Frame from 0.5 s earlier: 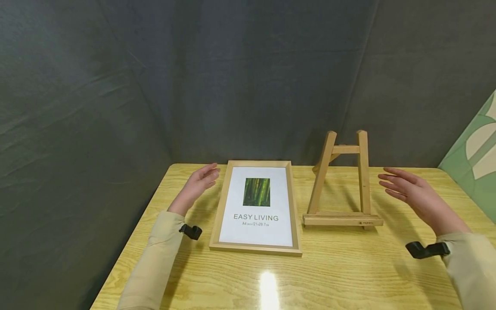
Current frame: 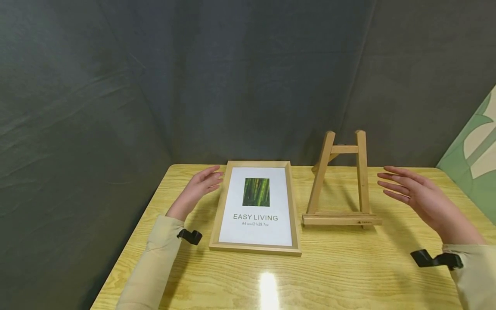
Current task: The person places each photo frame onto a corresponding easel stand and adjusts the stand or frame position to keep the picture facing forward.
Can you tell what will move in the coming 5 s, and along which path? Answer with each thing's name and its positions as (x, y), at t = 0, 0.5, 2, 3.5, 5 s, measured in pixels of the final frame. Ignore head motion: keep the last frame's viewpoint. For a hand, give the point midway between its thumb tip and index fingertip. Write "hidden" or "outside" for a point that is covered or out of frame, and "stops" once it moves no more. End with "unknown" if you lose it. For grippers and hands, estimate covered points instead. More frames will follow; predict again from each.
left hand: (225, 172) (229, 171) (231, 175) (216, 181) (223, 186)
right hand: (394, 174) (383, 173) (300, 186) (299, 181) (295, 181)

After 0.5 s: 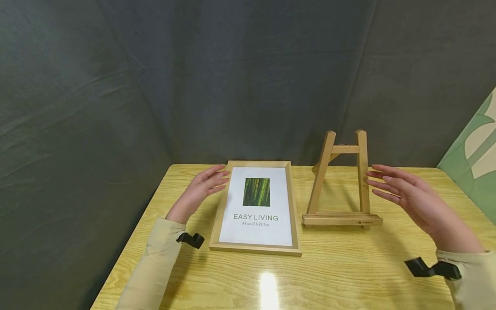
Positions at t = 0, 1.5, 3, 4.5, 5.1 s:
left hand: (229, 171) (231, 175) (216, 181) (224, 186) (226, 187)
right hand: (383, 173) (300, 186) (299, 181) (296, 181) (295, 182)

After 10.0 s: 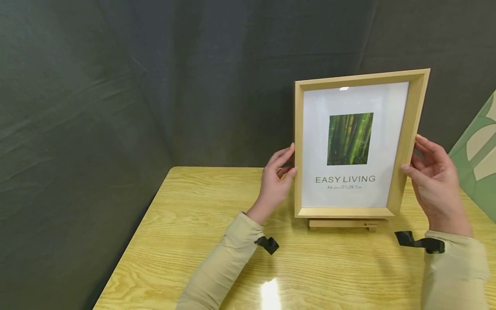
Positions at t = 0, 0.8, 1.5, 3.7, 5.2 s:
wooden photo frame with bamboo print: (352, 147) (351, 151) (351, 151) (351, 150) (341, 150)
left hand: (301, 156) (301, 158) (300, 159) (304, 204) (301, 204)

